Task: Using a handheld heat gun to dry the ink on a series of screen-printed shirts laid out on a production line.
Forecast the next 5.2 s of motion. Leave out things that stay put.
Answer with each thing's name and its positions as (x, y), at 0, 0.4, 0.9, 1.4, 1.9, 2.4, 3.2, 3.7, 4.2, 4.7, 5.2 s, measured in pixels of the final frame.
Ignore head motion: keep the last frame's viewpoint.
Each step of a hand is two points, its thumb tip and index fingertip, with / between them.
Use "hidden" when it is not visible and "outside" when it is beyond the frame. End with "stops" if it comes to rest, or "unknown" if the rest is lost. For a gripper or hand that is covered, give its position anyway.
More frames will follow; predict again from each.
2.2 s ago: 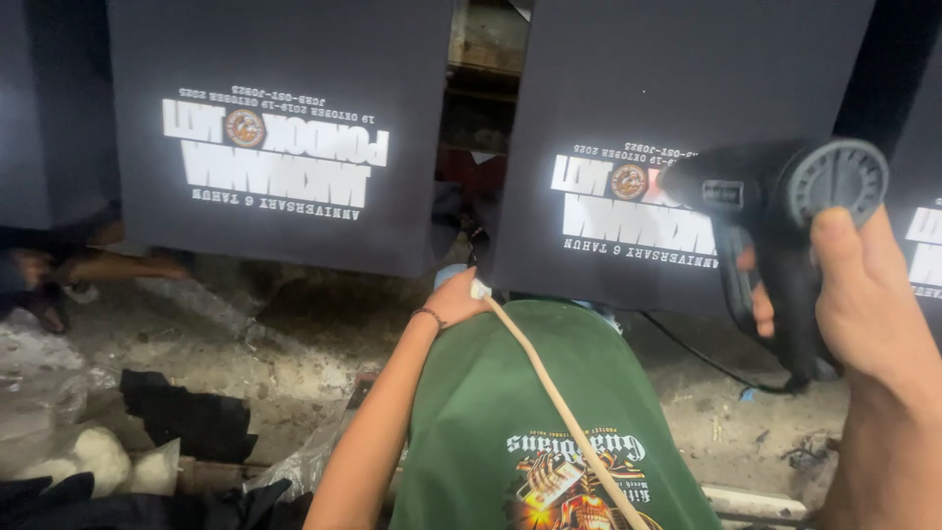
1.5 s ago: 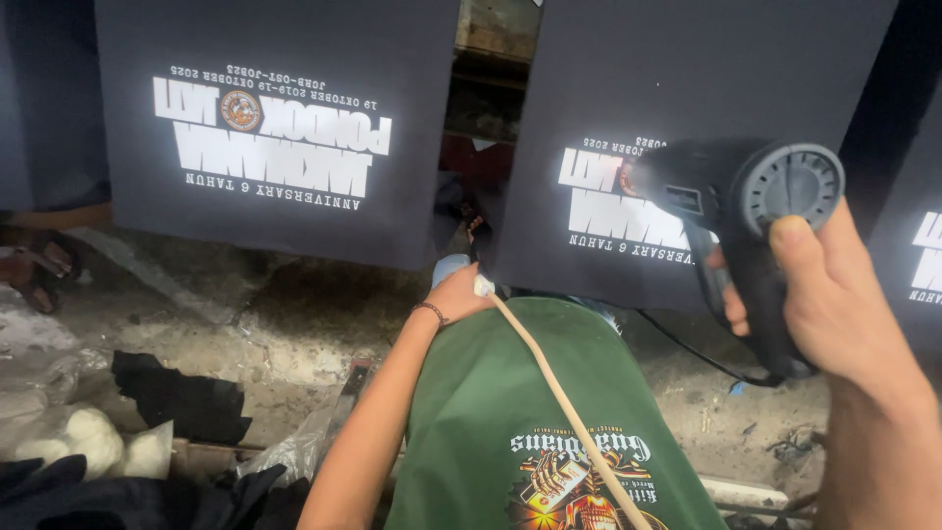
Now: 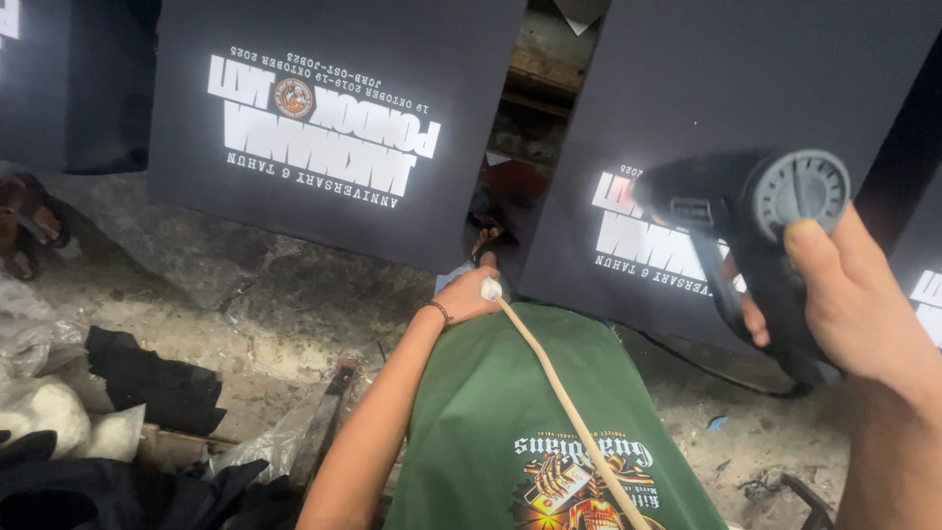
black heat gun: (751, 218) (758, 234) (766, 238) (772, 239) (726, 247) (705, 226) (691, 217) (725, 212) (734, 248) (723, 251) (772, 234)
beige extension cord with white socket: (561, 395) (557, 398) (550, 400) (552, 401) (553, 390) (547, 361) (538, 333) (542, 354) (545, 370) (559, 375) (556, 378)
left hand: (504, 305)/(501, 277) (503, 305)/(496, 291) (503, 306)/(493, 292) (504, 307)/(489, 296) (504, 308)/(490, 296) (509, 307)/(495, 289) stops
right hand: (784, 216)/(760, 230) (798, 242)/(775, 248) (807, 244)/(766, 254) (811, 246)/(789, 246) (768, 250)/(724, 280) (749, 238)/(722, 237) (716, 229)/(695, 242) (759, 213)/(742, 216) (775, 259)/(744, 274) (756, 264)/(731, 268) (820, 255)/(765, 266)

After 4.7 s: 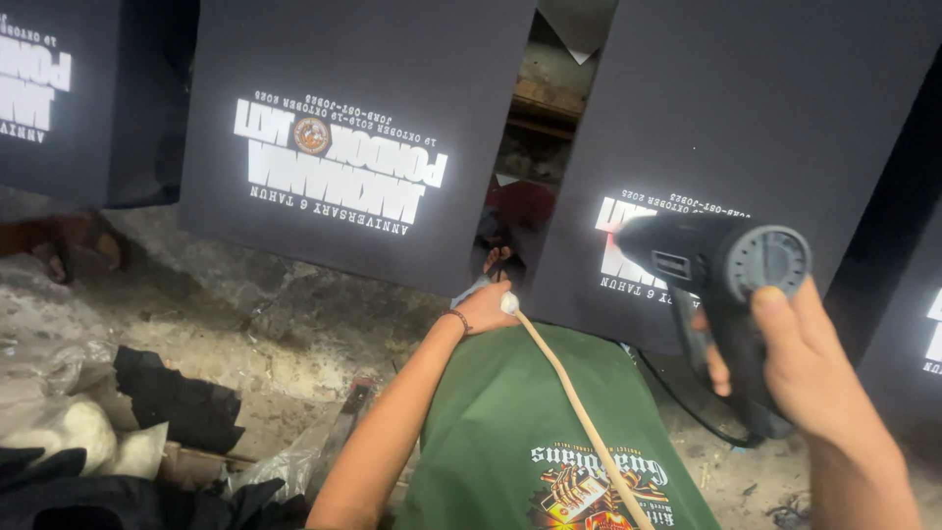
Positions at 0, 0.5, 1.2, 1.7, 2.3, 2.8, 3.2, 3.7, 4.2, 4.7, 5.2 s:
black heat gun: (724, 274) (774, 256) (788, 239) (758, 237) (811, 224) (854, 244) (875, 256) (917, 285) outside outside (807, 212)
beige extension cord with white socket: (571, 395) (568, 398) (563, 407) (569, 413) (569, 415) (563, 412) (563, 416) (612, 440) (672, 463) (673, 449) (633, 428)
left hand: (520, 322)/(503, 307) (516, 317)/(502, 305) (514, 320)/(499, 307) (516, 322)/(500, 309) (512, 324)/(501, 307) (518, 322)/(502, 306) (512, 324)/(500, 313) (553, 355)/(547, 328) (591, 379)/(604, 363) (593, 363)/(597, 371) (554, 346)/(555, 355)
right hand: (756, 286)/(734, 290) (821, 277)/(769, 287) (832, 253)/(795, 262) (803, 256)/(774, 253) (861, 241)/(835, 235) (910, 265)/(858, 273) (913, 278)/(866, 290) outside/(881, 316) outside outside (853, 221)/(817, 198)

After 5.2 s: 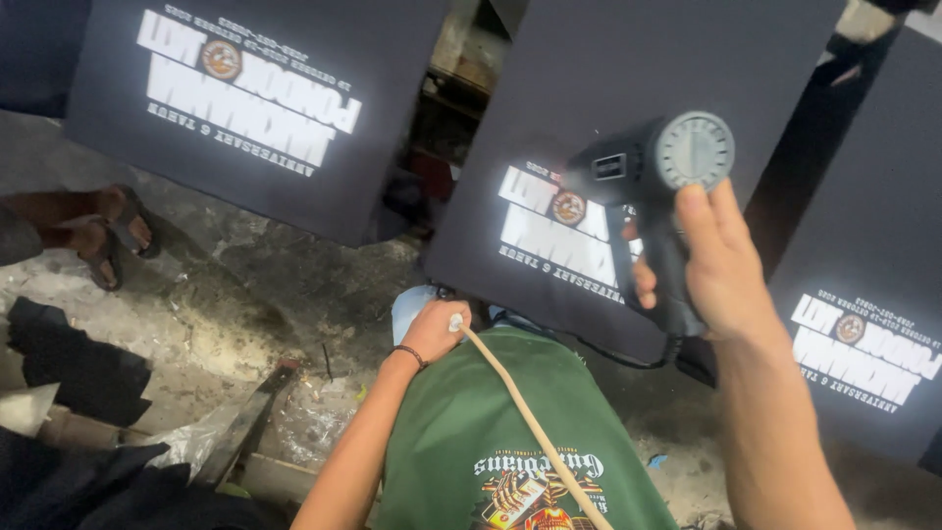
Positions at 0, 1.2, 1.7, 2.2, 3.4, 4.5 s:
black heat gun: (655, 180) (770, 386) (542, 283) (519, 305) (253, 202) (185, 154)
beige extension cord with white socket: (524, 409) hidden hidden (230, 331) outside (15, 271)
right hand: (685, 187)/(667, 170) (607, 464)/(653, 344) (452, 416)/(489, 288) (441, 489)/(470, 386) (237, 217)/(279, 196) (136, 156)/(195, 195)

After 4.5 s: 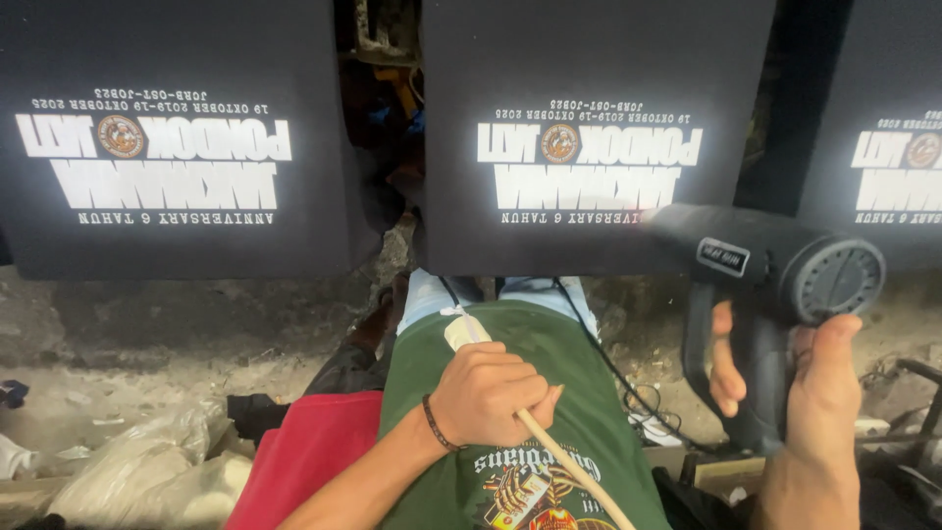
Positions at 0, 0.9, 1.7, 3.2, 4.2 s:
black heat gun: (768, 283) (779, 280) (806, 278) (693, 278) (610, 260)
beige extension cord with white socket: (533, 427) (530, 424) (555, 411) (510, 401) (500, 400)
left hand: (551, 381)/(508, 409) (561, 387)/(501, 400) (566, 378)/(512, 389) (532, 375)/(478, 378) (514, 365)/(467, 383)
right hand: (851, 321)/(718, 309) (861, 314)/(717, 331) (890, 314)/(737, 329) (749, 308)/(671, 301) (646, 290)/(630, 204)

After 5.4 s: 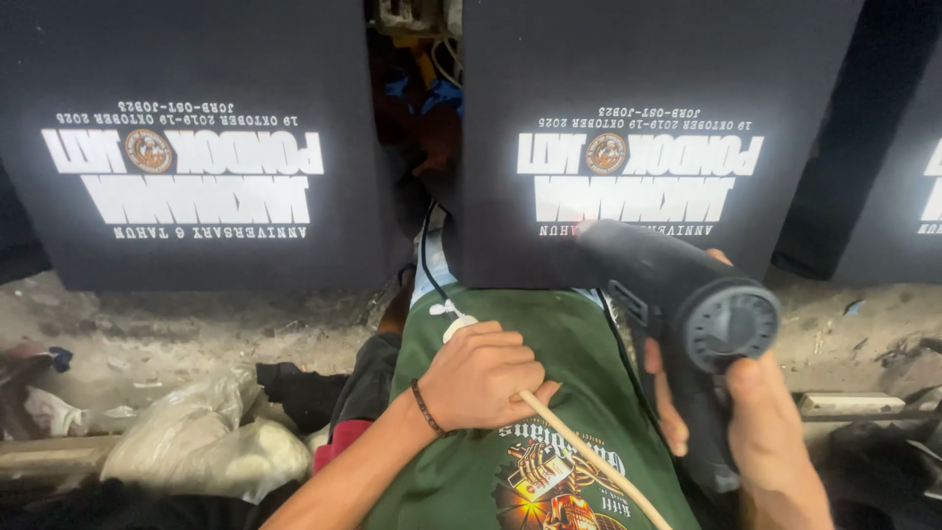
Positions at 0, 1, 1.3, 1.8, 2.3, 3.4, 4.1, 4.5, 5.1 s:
black heat gun: (684, 309) (789, 313) (679, 312) (645, 291) (646, 278) (743, 302) (788, 276) (771, 286) (828, 308)
left hand: (559, 380)/(507, 391) (559, 379)/(513, 389) (557, 377)/(509, 388) (557, 375)/(509, 386) (561, 370)/(510, 383) (564, 374)/(512, 385) (559, 372)/(511, 384) (562, 369)/(515, 382) (566, 367)/(520, 376)
right hand: (740, 369)/(709, 262) (874, 380)/(742, 342) (739, 369)/(660, 333) (707, 344)/(638, 343) (710, 334)/(632, 335) (811, 353)/(707, 337) (855, 342)/(741, 317) (850, 344)/(797, 343) (914, 373)/(769, 348)

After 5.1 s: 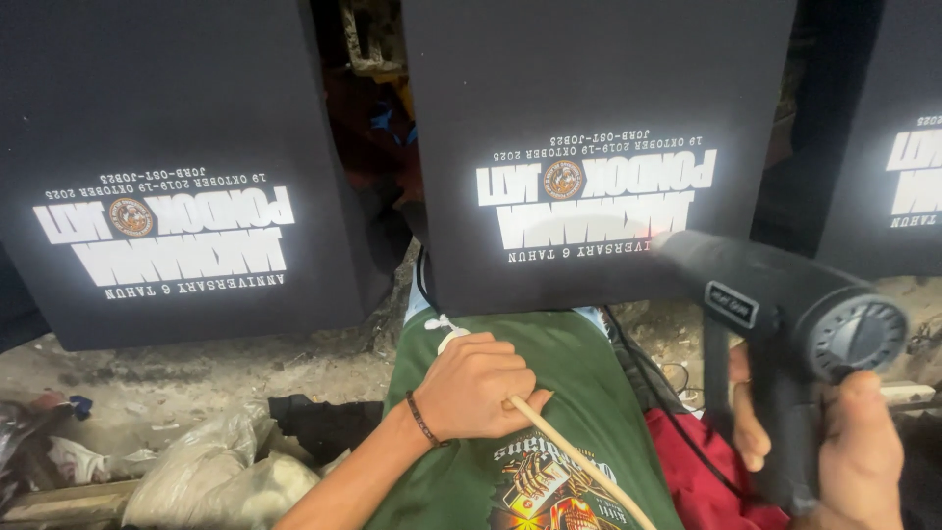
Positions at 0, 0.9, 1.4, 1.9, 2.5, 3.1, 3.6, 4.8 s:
black heat gun: (783, 317) (796, 306) (811, 296) (838, 271) (840, 285) (850, 264) (834, 266) (777, 271)
right hand: (863, 381)/(736, 358) (888, 367)/(749, 353) (898, 355)/(763, 334) (932, 324)/(788, 307) (929, 348)/(784, 347) outside/(794, 293) (932, 326)/(784, 310) (854, 321)/(744, 308)

